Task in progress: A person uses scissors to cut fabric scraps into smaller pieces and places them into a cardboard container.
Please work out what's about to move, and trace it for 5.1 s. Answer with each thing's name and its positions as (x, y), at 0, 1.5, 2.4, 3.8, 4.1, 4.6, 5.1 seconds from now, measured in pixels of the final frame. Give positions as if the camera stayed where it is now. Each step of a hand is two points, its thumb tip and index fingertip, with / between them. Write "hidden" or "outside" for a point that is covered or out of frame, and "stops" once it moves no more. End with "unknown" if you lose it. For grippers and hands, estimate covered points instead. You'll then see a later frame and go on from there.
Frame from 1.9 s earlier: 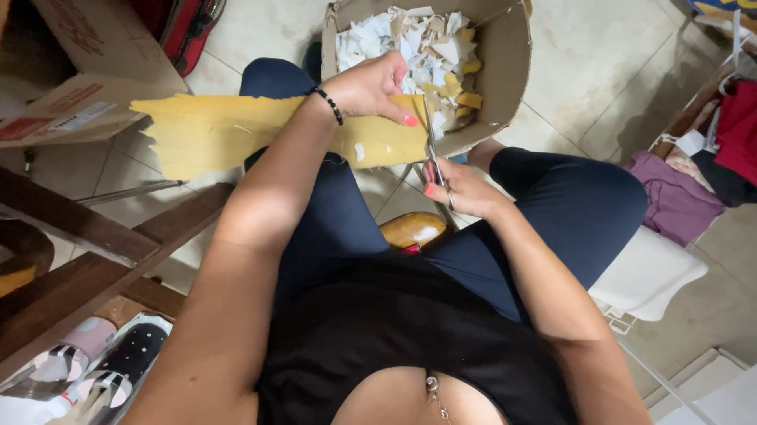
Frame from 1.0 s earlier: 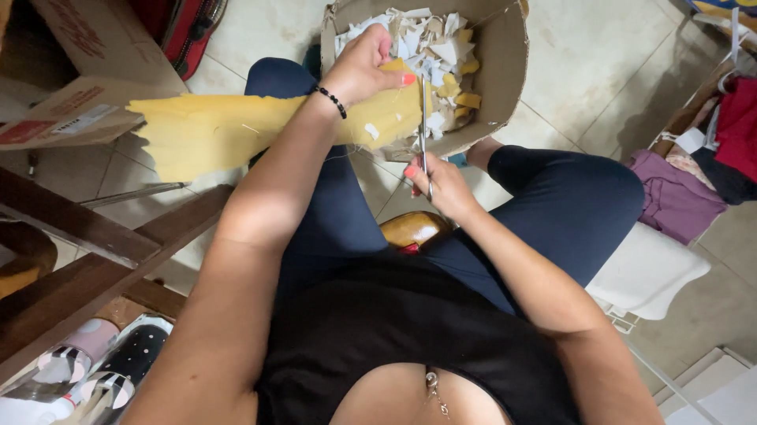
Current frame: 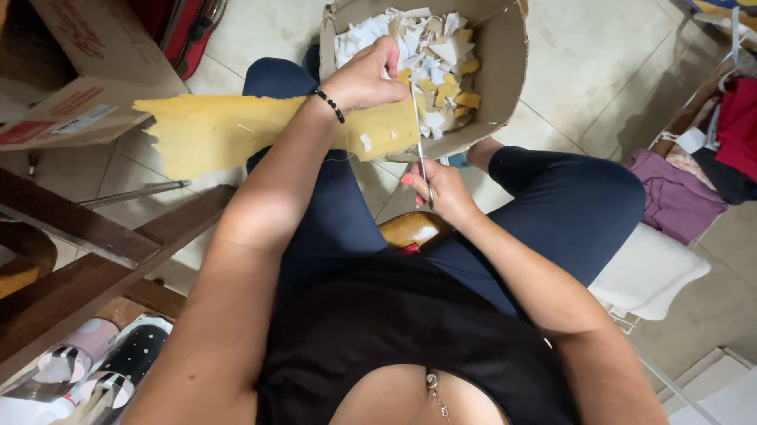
metal scissors: (420, 144) (459, 173) (444, 159) (447, 176) (447, 162) (432, 148) (432, 149)
left hand: (399, 93)/(390, 71) (396, 122)/(369, 127) (405, 130)/(390, 131) (401, 107)/(370, 111) (397, 103)/(362, 107) (398, 90)/(373, 93) (394, 83)/(363, 95)
right hand: (401, 177)/(415, 186) (461, 218)/(467, 215) (435, 197)/(453, 198) (432, 216)/(446, 207) (432, 200)/(448, 208) (420, 174)/(427, 196) (411, 179)/(426, 189)

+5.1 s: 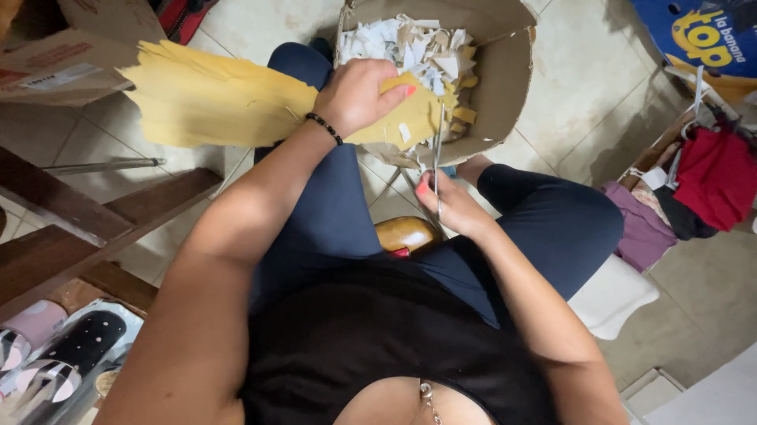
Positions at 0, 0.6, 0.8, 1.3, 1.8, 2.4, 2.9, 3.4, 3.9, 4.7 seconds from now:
long yellow fabric strip: (284, 106) (280, 105) (281, 104) (279, 104) (278, 104) (281, 103) (279, 105) (285, 105) (300, 105) (326, 126)
metal scissors: (438, 156) (443, 156) (431, 149) (444, 159) (432, 153) (425, 154) (435, 168) (426, 169) (431, 163) (478, 122)
left hand: (408, 86)/(375, 93) (400, 69)/(367, 78) (405, 80)/(373, 87) (408, 88)/(374, 91) (403, 97)/(376, 103) (408, 87)/(378, 91) (409, 84)/(384, 98) (411, 98)/(388, 108) (403, 104)/(412, 92) (407, 154)/(390, 125)
right hand: (415, 182)/(426, 194) (454, 177)/(425, 197) (431, 171)/(411, 193) (425, 189)/(438, 193) (410, 183)/(425, 198) (409, 171)/(409, 202) (443, 197)/(424, 213) (407, 191)/(417, 209) (420, 203)/(436, 203) (430, 157)/(435, 145)

